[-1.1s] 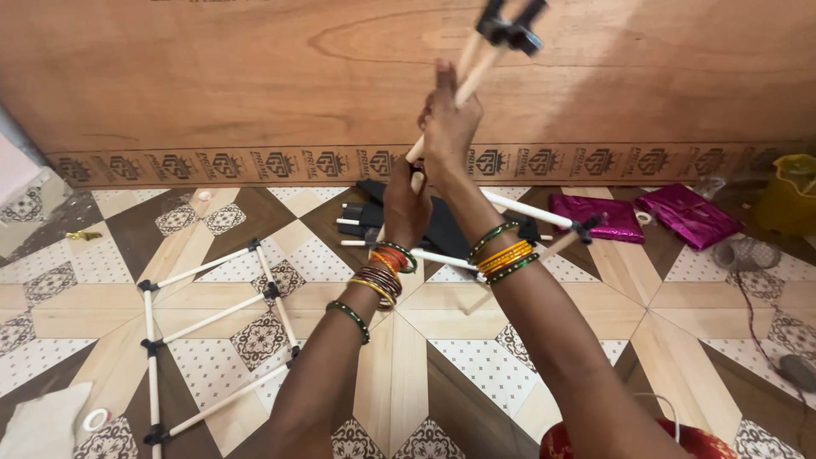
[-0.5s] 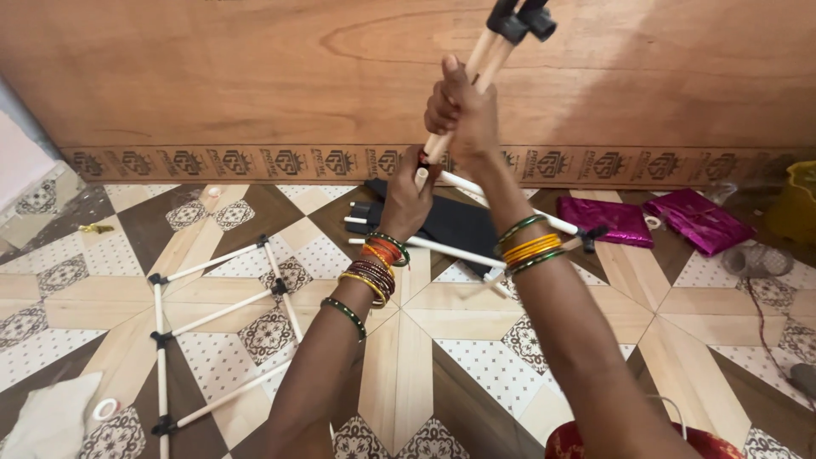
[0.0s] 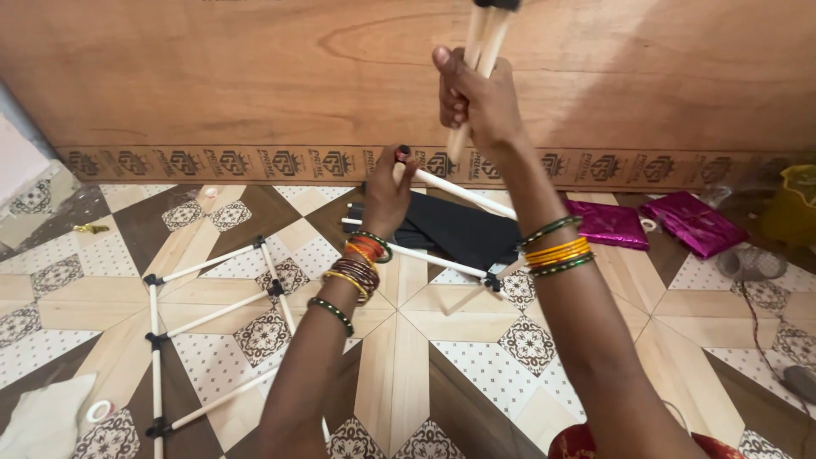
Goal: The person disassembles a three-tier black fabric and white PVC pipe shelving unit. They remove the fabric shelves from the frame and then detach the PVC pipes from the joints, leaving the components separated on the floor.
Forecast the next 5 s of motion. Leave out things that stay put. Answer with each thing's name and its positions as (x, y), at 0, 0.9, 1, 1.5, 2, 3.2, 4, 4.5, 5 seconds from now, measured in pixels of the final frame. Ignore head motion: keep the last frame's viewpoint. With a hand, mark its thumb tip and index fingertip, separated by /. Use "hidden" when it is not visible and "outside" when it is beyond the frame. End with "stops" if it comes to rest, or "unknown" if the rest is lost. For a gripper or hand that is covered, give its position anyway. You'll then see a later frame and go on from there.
bundle of white pipes with black joints: (479, 64) (423, 175) (421, 176) (459, 189) (449, 196) (442, 201) (418, 265) (544, 279) (544, 312)
white pipe frame section with black joints: (456, 229) (443, 259) (443, 260) (454, 257) (451, 248) (449, 296) (434, 297) (416, 310) (429, 320)
left hand: (413, 159)/(404, 149) (389, 159)/(383, 146) (391, 156)/(386, 141) (414, 151)/(411, 142) (392, 142)/(387, 137) (398, 187)/(402, 200) (376, 193)/(384, 207) (345, 249)/(327, 255) (350, 285)/(330, 290)
right hand: (443, 52)/(461, 92) (412, 187)/(429, 187) (423, 188)/(420, 184) (431, 183)/(433, 210) (427, 208)/(440, 222) (439, 208)/(448, 202) (400, 271)/(405, 279) (533, 285)/(536, 287) (533, 307)/(546, 305)

